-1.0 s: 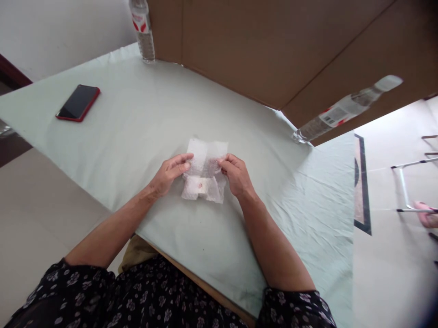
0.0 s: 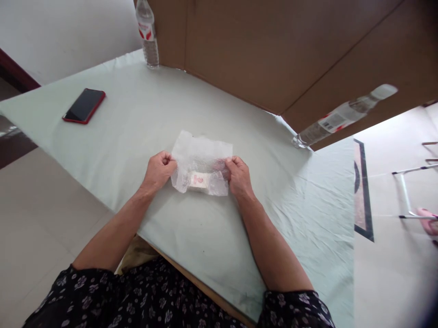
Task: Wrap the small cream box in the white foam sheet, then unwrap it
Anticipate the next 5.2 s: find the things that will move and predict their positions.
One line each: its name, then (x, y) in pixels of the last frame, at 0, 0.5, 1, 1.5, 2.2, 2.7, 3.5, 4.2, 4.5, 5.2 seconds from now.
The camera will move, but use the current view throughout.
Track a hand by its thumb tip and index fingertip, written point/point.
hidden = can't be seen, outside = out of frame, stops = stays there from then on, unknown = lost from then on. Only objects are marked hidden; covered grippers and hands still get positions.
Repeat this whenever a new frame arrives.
small cream box: (199, 180) (199, 180) (199, 180) (199, 180) (202, 179) (264, 180) (266, 181) (266, 181) (263, 180) (197, 179)
white foam sheet: (202, 166) (199, 166) (200, 167) (198, 177) stops
left hand: (175, 164)/(173, 163) (171, 161)/(170, 152) (181, 162)/(181, 153) (179, 173)/(189, 171) (191, 205)/(190, 171) (191, 205)/(189, 174) (181, 198)/(180, 170) (183, 200)/(183, 176) (183, 199)/(182, 172) (183, 200)/(183, 171)
right hand: (225, 157)/(225, 163) (236, 156)/(236, 153) (214, 165)/(213, 162) (212, 190)/(203, 189) (201, 186)/(199, 169) (258, 183)/(273, 165) (204, 187)/(210, 170) (219, 183)/(221, 169) (257, 182)/(264, 170) (199, 187)/(194, 168)

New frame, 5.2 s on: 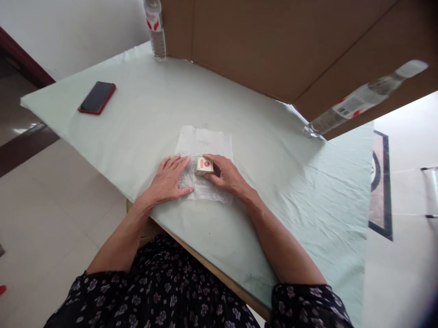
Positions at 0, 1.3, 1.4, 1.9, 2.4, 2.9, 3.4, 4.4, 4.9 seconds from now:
white foam sheet: (203, 164) (203, 164) (205, 163) (208, 156) (209, 152) (209, 152) (210, 154) stops
left hand: (191, 187)/(191, 159) (194, 189)/(198, 186) (196, 191)/(200, 185) (199, 176)/(199, 177) (203, 162)/(200, 164) (204, 162)/(201, 164) (206, 165)/(203, 167) stops
right hand: (207, 174)/(201, 156) (209, 177)/(207, 153) (208, 176)/(206, 154) (213, 170)/(209, 152) (218, 164)/(219, 163) (216, 162)/(219, 164) (216, 164)/(220, 166) (218, 164)/(220, 167) (227, 161)/(221, 162)

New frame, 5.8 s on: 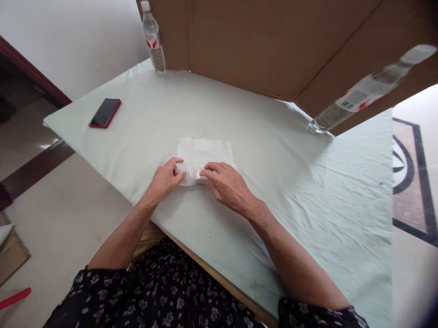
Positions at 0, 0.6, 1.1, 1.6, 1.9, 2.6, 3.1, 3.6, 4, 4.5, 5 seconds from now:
small cream box: (194, 175) (194, 175) (197, 175) (198, 175) (202, 175) (209, 176) (210, 177) (206, 176) stops
white foam sheet: (203, 159) (203, 160) (205, 159) (210, 158) (214, 156) (216, 162) (213, 159) (206, 157) (205, 157) (207, 159) (207, 161)
left hand: (183, 172)/(184, 162) (182, 173)/(174, 166) (188, 172)/(184, 173) (196, 167)/(191, 169) (197, 173)/(203, 171) (205, 178)/(209, 173) (207, 178)/(209, 176) (204, 179)/(210, 165) (207, 176)/(209, 166) (206, 177)/(212, 166) (207, 176)/(215, 172)
right hand: (209, 179)/(201, 178) (204, 182)/(199, 177) (206, 179)/(198, 177) (208, 179)/(199, 178) (217, 180)/(204, 180) (227, 174)/(235, 163) (219, 169)/(230, 151) (212, 172)/(210, 157) (218, 183)/(209, 157) (220, 166)/(210, 152) (217, 153)/(219, 151)

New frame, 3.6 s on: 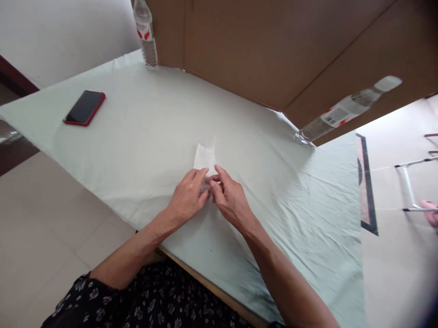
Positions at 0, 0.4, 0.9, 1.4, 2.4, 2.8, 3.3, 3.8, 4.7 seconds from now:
small cream box: (206, 185) (205, 186) (208, 186) (205, 185) (205, 187) (208, 190) (205, 194) (206, 188) (206, 178)
white foam sheet: (205, 165) (205, 165) (206, 167) (205, 168) (208, 172) (208, 186) (205, 191) (206, 184) (206, 174)
left hand: (204, 187)/(209, 173) (207, 185)/(209, 174) (206, 186)/(212, 175) (207, 185)/(215, 180) (203, 186)/(204, 181) (206, 186)/(200, 165) (193, 196)/(204, 185) (203, 176)/(198, 182) (204, 176)/(202, 168)
right hand: (212, 181)/(210, 165) (219, 193)/(210, 165) (220, 174)/(209, 159) (216, 160)/(216, 157) (210, 164)/(209, 166) (211, 186)/(206, 187) (212, 195)/(203, 188) (211, 189)/(208, 177) (208, 176)/(205, 164)

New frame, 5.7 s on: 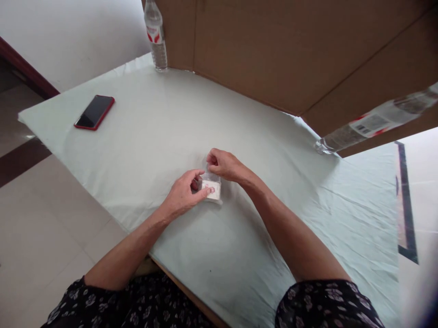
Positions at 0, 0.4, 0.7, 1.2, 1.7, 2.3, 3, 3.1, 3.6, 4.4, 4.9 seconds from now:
white foam sheet: (211, 184) (211, 185) (210, 188) (209, 189) (210, 188) (210, 188) (210, 196) (210, 197) (208, 195) (208, 196) (211, 187)
left hand: (211, 189)/(205, 174) (210, 188)/(204, 171) (210, 188)/(203, 170) (208, 184)/(207, 179) (208, 185)/(207, 179) (207, 190)/(205, 179) (204, 198)/(207, 180) (202, 197)/(205, 178) (202, 198)/(206, 180) (209, 198)/(208, 181) (206, 200)/(209, 165)
right hand: (213, 167)/(206, 164) (211, 169)/(206, 166) (213, 176)/(207, 175) (212, 182)/(208, 185) (214, 191)/(210, 181) (212, 203)/(217, 167) (209, 208)/(216, 182) (212, 207)/(218, 181) (214, 200)/(211, 193) (216, 188)/(212, 192) (225, 163)/(222, 169)

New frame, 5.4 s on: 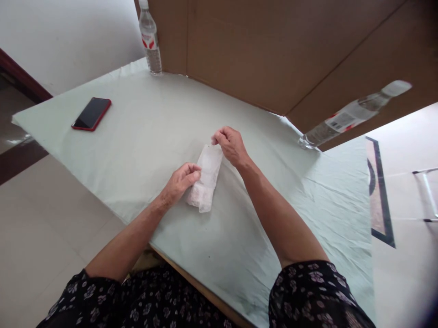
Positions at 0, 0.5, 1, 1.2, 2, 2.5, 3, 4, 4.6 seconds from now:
small cream box: (198, 196) (203, 194) (206, 187) (205, 187) (206, 178) (206, 178) (206, 178) (231, 176) (268, 187)
white foam sheet: (206, 179) (207, 177) (210, 170) (209, 170) (212, 168) (203, 165) (207, 176) (203, 179) (203, 179)
left hand: (200, 174)/(201, 171) (198, 174)/(202, 165) (201, 175)/(195, 166) (199, 177)/(194, 168) (197, 178)/(202, 165) (182, 164)/(187, 174) (191, 175)/(196, 158) (199, 199)/(198, 174) (202, 197)/(197, 170)
right hand: (217, 133)/(215, 140) (211, 172)/(212, 170) (217, 162)/(216, 166) (216, 161)/(214, 164) (223, 164)/(220, 161) (215, 176)/(213, 169) (222, 213)/(212, 214) (229, 183)/(230, 168) (212, 195)/(211, 174)

